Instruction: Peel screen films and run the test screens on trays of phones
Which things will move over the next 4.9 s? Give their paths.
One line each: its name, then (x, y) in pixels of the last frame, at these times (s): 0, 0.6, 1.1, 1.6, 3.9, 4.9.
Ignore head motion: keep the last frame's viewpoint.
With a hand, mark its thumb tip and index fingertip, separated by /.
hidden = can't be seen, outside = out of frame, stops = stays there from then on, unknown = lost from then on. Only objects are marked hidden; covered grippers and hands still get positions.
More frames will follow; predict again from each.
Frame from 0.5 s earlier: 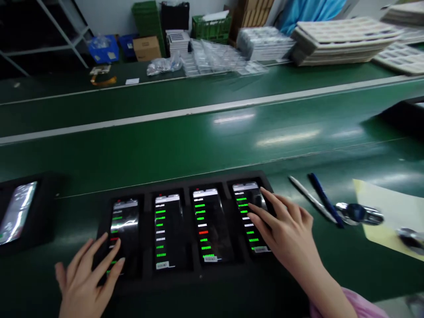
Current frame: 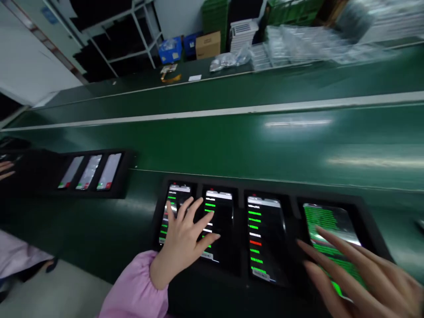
left hand: (210, 232)/(211, 213) (179, 256)/(178, 230) (188, 256)/(197, 238) (154, 259)/(158, 240) (164, 247)/(162, 228) (163, 249)/(166, 234)

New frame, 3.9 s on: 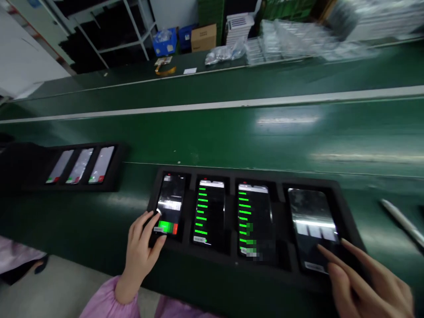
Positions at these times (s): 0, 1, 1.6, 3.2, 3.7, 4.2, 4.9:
right hand: (331, 264)/(319, 246) (336, 264)/(324, 248) (334, 259)/(323, 242) (263, 256)/(256, 237) unknown

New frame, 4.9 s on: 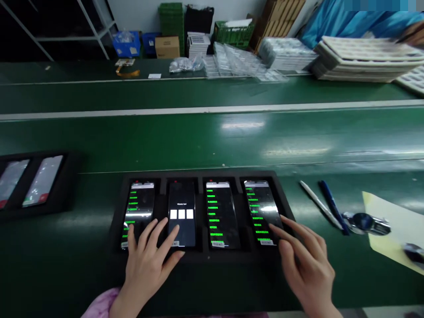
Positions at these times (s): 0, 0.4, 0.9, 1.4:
left hand: (177, 246)/(177, 227) (185, 239)/(183, 220) (160, 249)/(159, 230) (163, 249)/(158, 227)
right hand: (280, 236)/(269, 226) (282, 232)/(272, 223) (281, 241)/(272, 227) (237, 243)/(229, 230)

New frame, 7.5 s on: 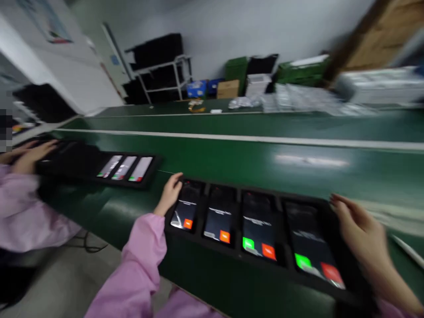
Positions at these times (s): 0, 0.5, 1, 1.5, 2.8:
black foam tray with four phones: (248, 228) (247, 219) stops
left hand: (184, 180)/(182, 174) (197, 235)/(201, 226) (201, 242)/(204, 228) (185, 198)/(185, 191) (183, 197)/(184, 190)
right hand: (344, 202)/(336, 199) (323, 288)/(312, 270) (276, 258)/(271, 249) (310, 220)/(305, 213) (298, 227)/(295, 217)

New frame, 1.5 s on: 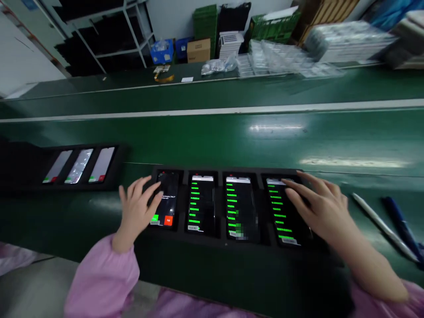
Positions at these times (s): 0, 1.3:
right hand: (289, 193)/(282, 184) (277, 201)/(273, 189)

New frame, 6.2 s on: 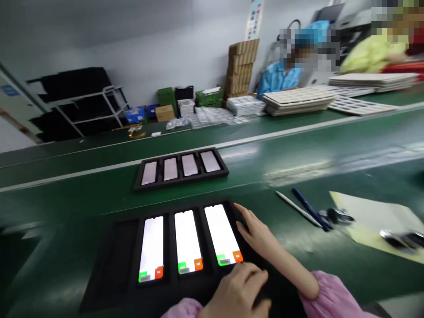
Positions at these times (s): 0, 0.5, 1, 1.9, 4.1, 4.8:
black foam tray with three phones: (171, 250) (195, 234) (195, 236) (183, 226) stops
clear screen film with white label: hidden hidden hidden hidden (221, 213) (219, 196)
left hand: (271, 309)/(269, 279) (149, 237)/(149, 226) (148, 206)/(143, 203) (192, 207)/(190, 209) (180, 216)/(179, 213) (180, 217)/(180, 217)
right hand: (239, 220)/(233, 204) (256, 214)/(248, 204) (225, 201)/(223, 201) (221, 201)/(224, 203) (231, 205)/(233, 209) (226, 191)/(228, 192)

